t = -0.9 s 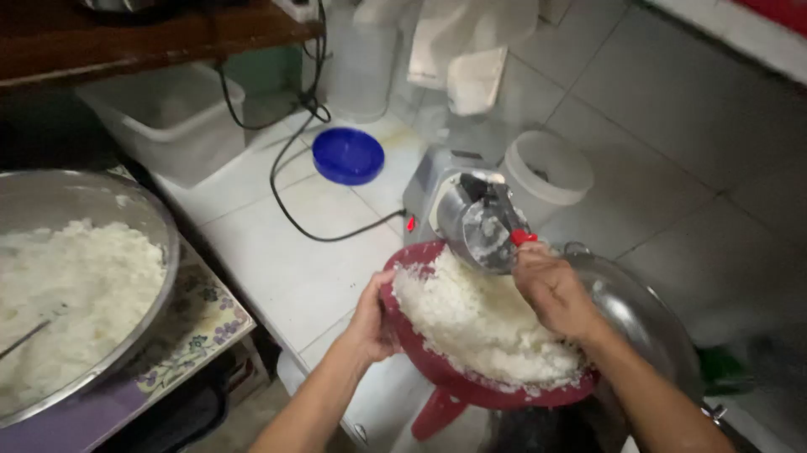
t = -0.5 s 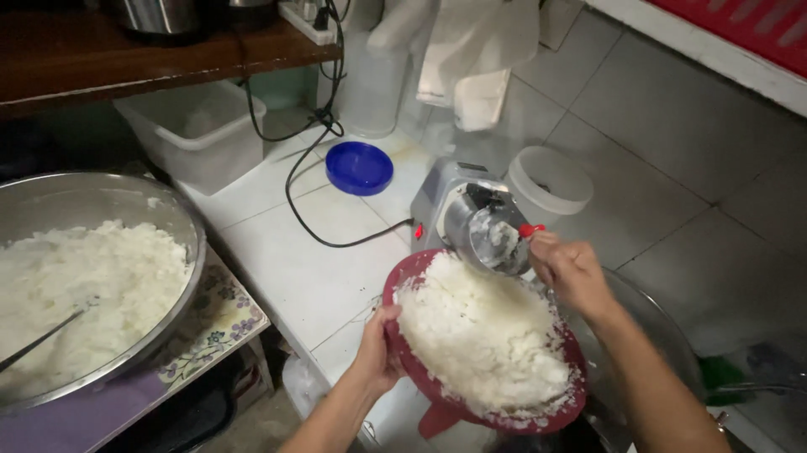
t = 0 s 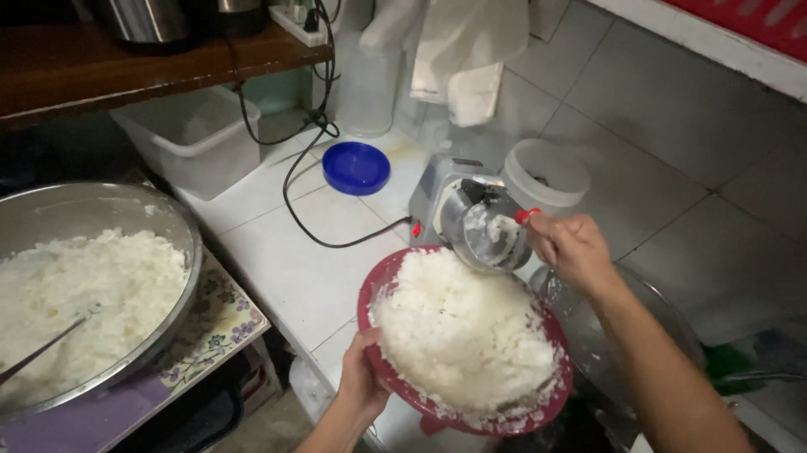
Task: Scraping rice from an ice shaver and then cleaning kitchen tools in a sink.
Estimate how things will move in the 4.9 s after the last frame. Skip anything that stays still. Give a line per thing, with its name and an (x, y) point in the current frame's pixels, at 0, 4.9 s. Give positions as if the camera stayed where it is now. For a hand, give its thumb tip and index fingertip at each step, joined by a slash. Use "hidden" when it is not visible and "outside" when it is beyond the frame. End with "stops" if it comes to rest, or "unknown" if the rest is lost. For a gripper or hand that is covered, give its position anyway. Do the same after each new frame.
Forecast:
ice shaver lid with red and black lever: (498, 229) (521, 171)
black power cord: (298, 224) (307, 334)
right hand: (538, 221)/(558, 262) (304, 427)/(318, 424)

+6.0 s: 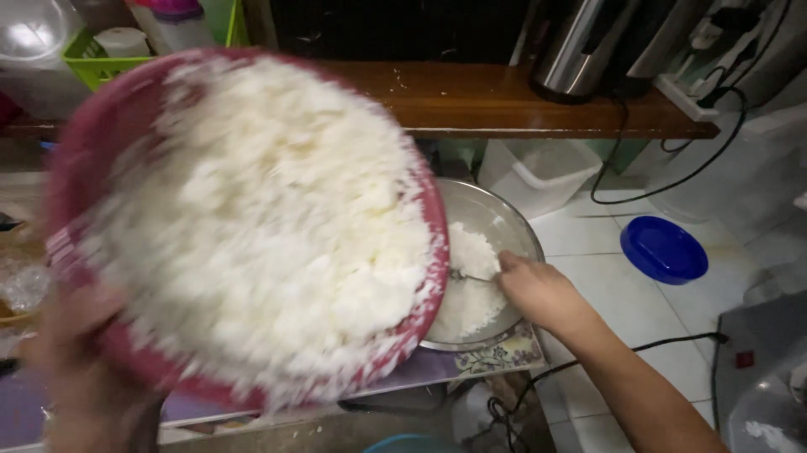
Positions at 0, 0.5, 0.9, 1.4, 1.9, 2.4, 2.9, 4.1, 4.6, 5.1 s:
red plastic basin: (250, 229) (363, 186) (384, 197) (380, 191) (383, 167) (404, 169) (404, 172) (415, 141) (431, 131) (431, 124)
metal spoon: (477, 278) (500, 250) (456, 137) (488, 141) (506, 199) (452, 107) (478, 187) (483, 178) (495, 217) (482, 132)
left hand: (102, 289)/(142, 236) (280, 154)/(299, 146) (319, 157)/(340, 112) (307, 158)/(331, 130) (323, 161)/(309, 101) (349, 170)/(337, 101) (344, 176)/(326, 108) (363, 174)/(341, 93) (376, 196)/(364, 101) (362, 169)/(349, 83)
right hand: (500, 286)/(498, 278) (546, 266)/(531, 260) (539, 150)/(494, 136) (536, 166)/(509, 143) (555, 216)/(525, 205) (501, 131)/(463, 104) (498, 195)/(489, 185) (515, 202)/(505, 188) (528, 234)/(510, 217) (513, 170)/(506, 152)

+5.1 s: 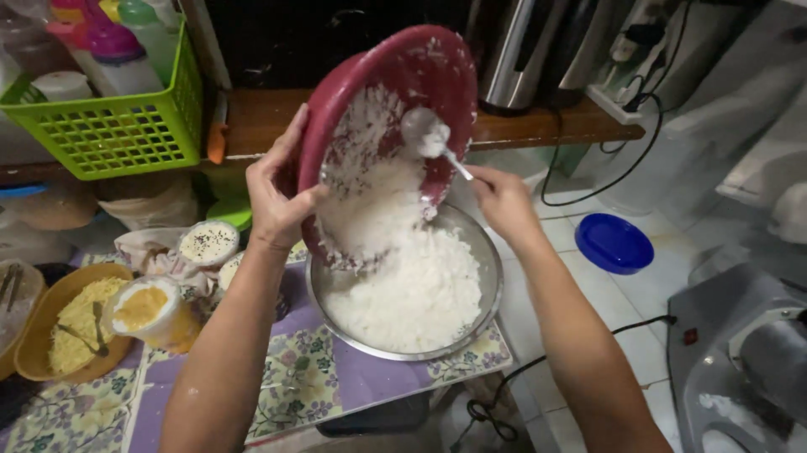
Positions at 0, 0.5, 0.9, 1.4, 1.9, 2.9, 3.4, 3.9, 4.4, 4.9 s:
red plastic basin: (388, 145) (398, 136) (403, 151) (420, 148) (421, 155) (411, 158) (414, 153) (427, 157) (425, 160) (431, 164)
metal spoon: (441, 147) (391, 129) (413, 209) (436, 101) (413, 126) (384, 188) (468, 111) (445, 112) (476, 120) (490, 158)
left hand: (324, 191)/(306, 110) (307, 180)/(312, 111) (323, 182)/(321, 107) (331, 183)/(343, 110) (329, 182)/(343, 119) (327, 175)/(339, 108) (332, 176)/(335, 104) (345, 185)/(348, 105) (344, 199)/(348, 111) (351, 211)/(371, 123)
right hand: (473, 182)/(466, 165) (428, 144)/(415, 125) (453, 204)/(416, 196) (469, 143)/(457, 122) (461, 161)/(443, 141) (466, 199)/(428, 184) (521, 159)/(493, 139) (493, 163)/(470, 141) (518, 173)/(498, 148) (537, 204)/(517, 176)

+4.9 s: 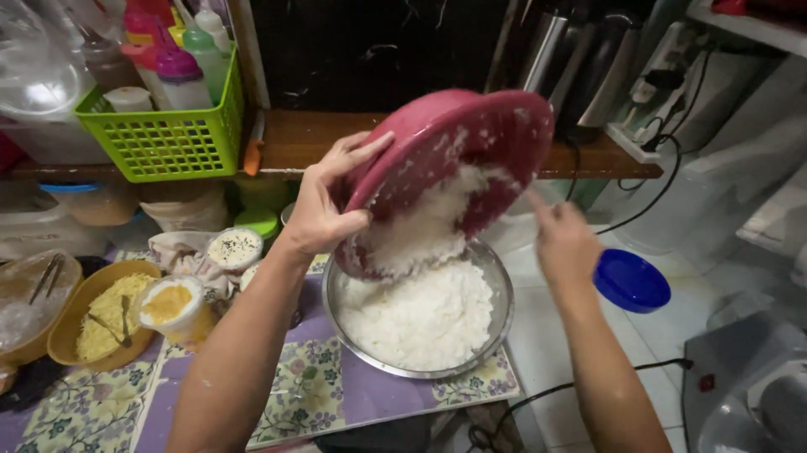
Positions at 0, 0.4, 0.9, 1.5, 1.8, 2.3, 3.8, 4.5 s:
red plastic basin: (441, 179) (441, 171) (448, 163) (445, 141) (443, 143) (448, 155) (436, 166) (451, 145)
metal spoon: (499, 177) (451, 226) (455, 219) (460, 211) (464, 208) (436, 216) (457, 203) (427, 240)
left hand: (363, 220)/(387, 139) (377, 224)/(402, 148) (384, 234)/(408, 167) (358, 210)/(367, 128) (362, 210)/(373, 133) (367, 216)/(381, 143) (337, 216)/(356, 144) (353, 206)/(360, 133)
right hand: (544, 224)/(525, 196) (477, 232)/(469, 223) (479, 245)/(468, 232) (494, 246)/(487, 230) (505, 243)/(491, 224) (505, 241)/(477, 216) (503, 239)/(481, 222) (470, 267)/(458, 248)

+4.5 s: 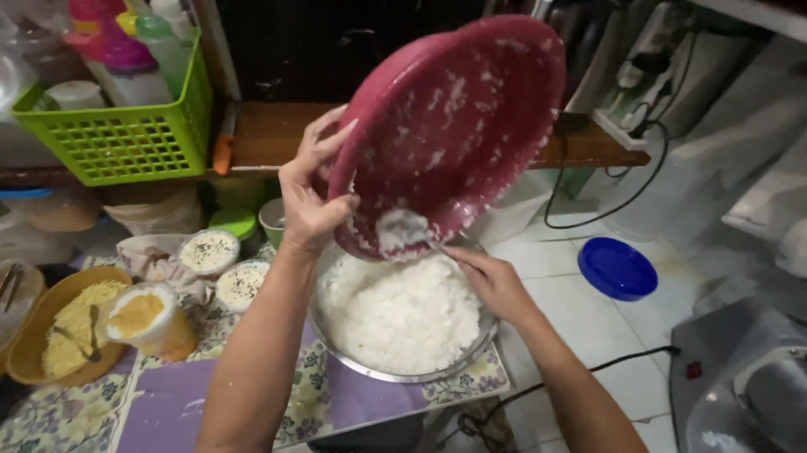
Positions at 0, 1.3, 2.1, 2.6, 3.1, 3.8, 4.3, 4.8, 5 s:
red plastic basin: (444, 138) (438, 157) (632, 376) outside stops
metal spoon: (422, 237) hidden (497, 327) hidden hidden hidden hidden hidden hidden
left hand: (348, 204)/(354, 128) (341, 179)/(343, 177) (578, 379)/(590, 375) unknown
right hand: (467, 263)/(454, 244) (497, 335)/(491, 314) outside outside outside outside outside outside outside

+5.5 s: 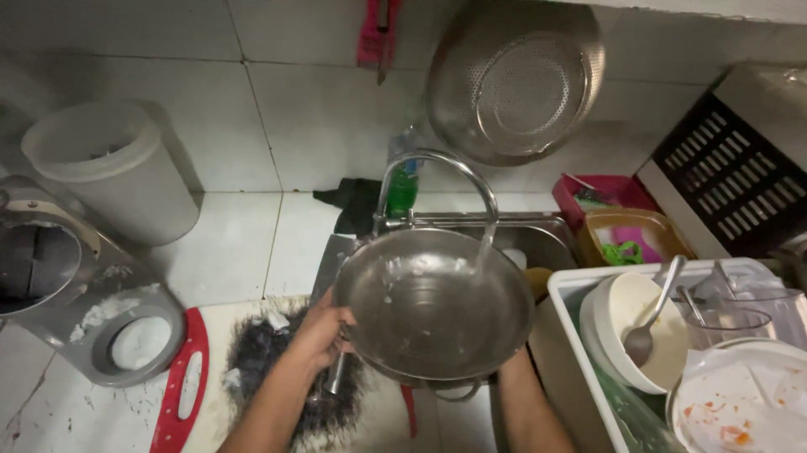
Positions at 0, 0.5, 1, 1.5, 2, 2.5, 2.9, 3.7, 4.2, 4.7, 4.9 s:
steel pan with two handles: (432, 305) (435, 303) (435, 299) (450, 241) (448, 266) (435, 266) (450, 265) (534, 276) (549, 258) (550, 244) (550, 249)
left hand: (351, 319)/(352, 279) (352, 297)/(358, 269) (357, 279)/(357, 240) (396, 251)/(389, 210) (417, 263)/(402, 214) (376, 241)/(375, 207) (364, 241)/(372, 243) (462, 270)/(469, 276) (482, 236)/(495, 255) (515, 253)/(527, 263) (528, 250)/(533, 257)
right hand: (526, 286)/(502, 282) (531, 294)/(505, 286) (511, 289)/(486, 281) (504, 282)/(479, 283) (491, 276)/(465, 288) (498, 288)/(495, 281) (534, 282)/(558, 258) (628, 210)/(607, 182) (644, 192)/(632, 155) (594, 216)/(592, 152) (579, 214)/(596, 155)

